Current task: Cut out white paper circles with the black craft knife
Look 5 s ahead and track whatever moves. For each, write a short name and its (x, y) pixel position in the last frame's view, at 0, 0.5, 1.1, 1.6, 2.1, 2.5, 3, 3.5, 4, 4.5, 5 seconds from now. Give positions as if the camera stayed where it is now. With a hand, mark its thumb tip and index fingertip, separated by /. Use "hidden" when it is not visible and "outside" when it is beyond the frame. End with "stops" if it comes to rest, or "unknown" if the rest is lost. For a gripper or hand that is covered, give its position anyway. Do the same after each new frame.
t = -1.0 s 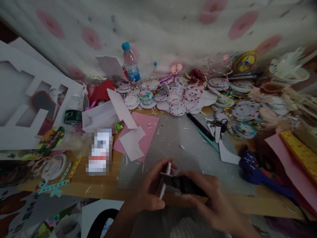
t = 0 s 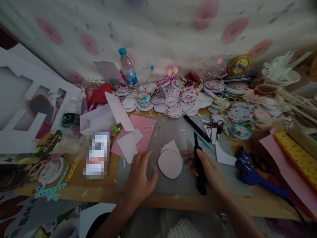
black craft knife: (199, 165) (197, 178) (189, 163) (188, 166) (190, 177) (184, 176) (183, 174) (181, 174) (179, 172) (186, 173) (187, 184)
white paper circle: (170, 162) (159, 148) (167, 154) (162, 162) (166, 161) (167, 162) (168, 161) (168, 161) (167, 161) (164, 162) (158, 178)
left hand: (153, 168)/(154, 152) (153, 163)/(163, 147) (160, 158)/(169, 149) (159, 165)/(161, 165) (163, 162)/(161, 167) (162, 163)/(162, 167) (165, 162)/(164, 169) (164, 162)/(164, 169) (163, 161)/(163, 167) (166, 163)/(165, 169) (164, 170)/(161, 171)
right hand: (196, 149)/(188, 157) (194, 162)/(184, 170) (179, 160)/(182, 156) (181, 160)/(181, 160) (185, 176)/(183, 169) (182, 179)/(180, 175) (184, 181)/(181, 172) (184, 181)/(180, 169) (183, 180)/(180, 167) (183, 179)/(180, 174) (186, 190)/(180, 182)

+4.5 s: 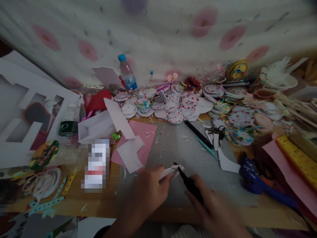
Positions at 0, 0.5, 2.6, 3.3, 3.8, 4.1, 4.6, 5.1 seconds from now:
black craft knife: (192, 186) (195, 200) (201, 179) (201, 179) (201, 179) (196, 169) (209, 174) (188, 189)
white paper circle: (167, 173) (162, 191) hidden (164, 166) (159, 169) (159, 169) (163, 168) (170, 183)
triangular white paper scrap: hidden hidden hidden (199, 184) (154, 206) hidden hidden hidden
left hand: (170, 173)/(169, 179) (168, 182)/(165, 182) unknown
right hand: (188, 191)/(185, 184) (193, 204)/(186, 194) (248, 173)/(248, 201) (205, 172)/(202, 175) (188, 193)/(185, 195) (197, 171)/(200, 165) (206, 177)/(208, 170) (182, 178)/(177, 182)

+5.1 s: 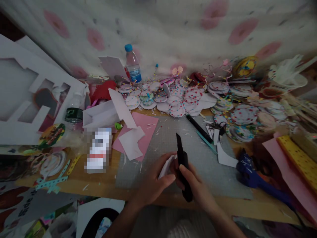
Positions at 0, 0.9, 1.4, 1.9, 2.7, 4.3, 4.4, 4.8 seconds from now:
black craft knife: (184, 167) (181, 187) (211, 162) (184, 172) (187, 163) (132, 196) (158, 180) (194, 178)
white paper circle: (167, 167) (168, 172) (157, 177) (168, 171) (170, 181) hidden hidden (155, 161)
left hand: (172, 178)/(178, 156) (165, 185)/(175, 156) (156, 187)/(169, 163) (165, 183)/(167, 148) (166, 200)/(168, 157) unknown
right hand: (179, 164)/(174, 169) (182, 193)/(186, 186) (206, 169)/(206, 168) (176, 174)/(175, 175) (176, 162)/(179, 166) (122, 199)/(122, 195) (148, 178)/(146, 170) (182, 165)/(178, 162)

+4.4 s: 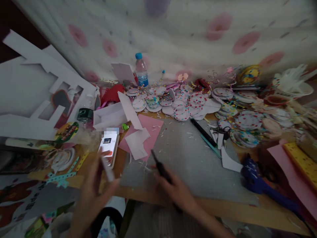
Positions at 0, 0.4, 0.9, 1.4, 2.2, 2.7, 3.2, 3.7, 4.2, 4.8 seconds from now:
black craft knife: (164, 176) (197, 175) (222, 169) (210, 144) (193, 168) (188, 170) (197, 175) (192, 164) (189, 172) (187, 178)
white paper circle: hidden (160, 160) (199, 162) (192, 142) (164, 172) (158, 174) (177, 178) (165, 160) (167, 160) (172, 164)
right hand: (154, 176)/(151, 169) (187, 166)/(182, 163) (207, 161)/(211, 164) (196, 143)/(202, 147) (185, 169)/(183, 168) (187, 175)/(186, 167) (186, 175)/(188, 172) (185, 164)/(184, 165) (185, 176)/(183, 168) (185, 184)/(182, 176)

